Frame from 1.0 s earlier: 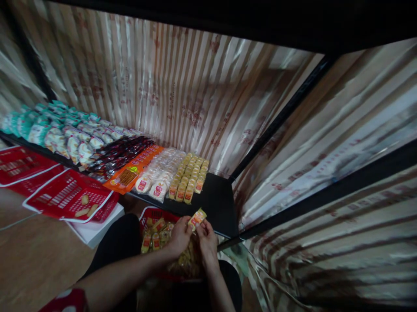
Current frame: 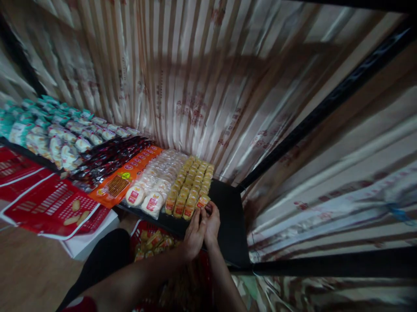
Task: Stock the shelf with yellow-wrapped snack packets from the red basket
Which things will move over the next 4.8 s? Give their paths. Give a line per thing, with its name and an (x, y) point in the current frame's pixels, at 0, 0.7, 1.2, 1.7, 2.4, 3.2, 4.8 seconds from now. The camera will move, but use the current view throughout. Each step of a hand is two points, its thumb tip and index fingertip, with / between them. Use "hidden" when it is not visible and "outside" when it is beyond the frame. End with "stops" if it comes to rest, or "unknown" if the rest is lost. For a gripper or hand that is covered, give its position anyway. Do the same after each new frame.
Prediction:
yellow-wrapped snack packet: hidden hidden hidden hidden (168, 255) (205, 213) (199, 206)
left hand: (203, 220)/(202, 209) (202, 224)/(201, 214) (157, 266)/(161, 259) (147, 260)/(152, 254) (158, 262)/(165, 252) (202, 237)/(204, 224) unknown
right hand: (204, 209)/(208, 201) (203, 211)/(207, 204) (175, 248)/(174, 239) (152, 265)/(150, 254) (165, 270)/(169, 262) (207, 222)/(210, 216) (182, 286)/(175, 271)

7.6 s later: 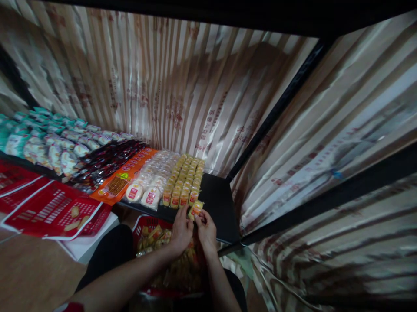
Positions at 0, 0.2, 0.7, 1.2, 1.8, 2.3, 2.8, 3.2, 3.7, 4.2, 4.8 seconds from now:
yellow-wrapped snack packet: (196, 209) (196, 203) (195, 200) stops
right hand: (197, 215)/(198, 210) (197, 209)/(198, 205) (196, 207)/(199, 205) (197, 207)/(197, 205) (206, 195)/(205, 192) (205, 186)/(199, 183) (208, 181)/(203, 178) (211, 179)/(206, 176) (212, 170)/(205, 168) (207, 166)/(198, 167) (209, 165)/(201, 164)

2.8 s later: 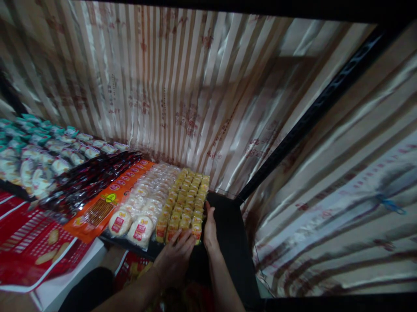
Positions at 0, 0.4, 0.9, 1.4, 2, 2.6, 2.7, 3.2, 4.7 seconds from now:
right hand: (212, 207)/(206, 201) (216, 204)/(210, 197) (216, 192)/(208, 187) (210, 186)/(199, 185) (213, 185)/(204, 181) unknown

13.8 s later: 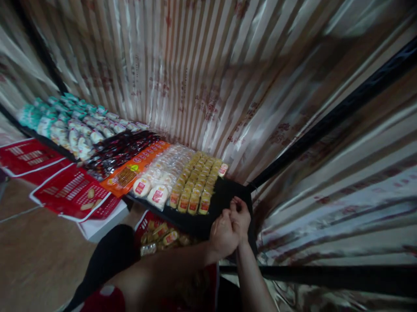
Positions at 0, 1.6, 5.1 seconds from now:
yellow-wrapped snack packet: hidden (168, 234) (223, 175)
left hand: (232, 228)/(232, 220) (159, 237)/(161, 231) (224, 246)/(223, 222)

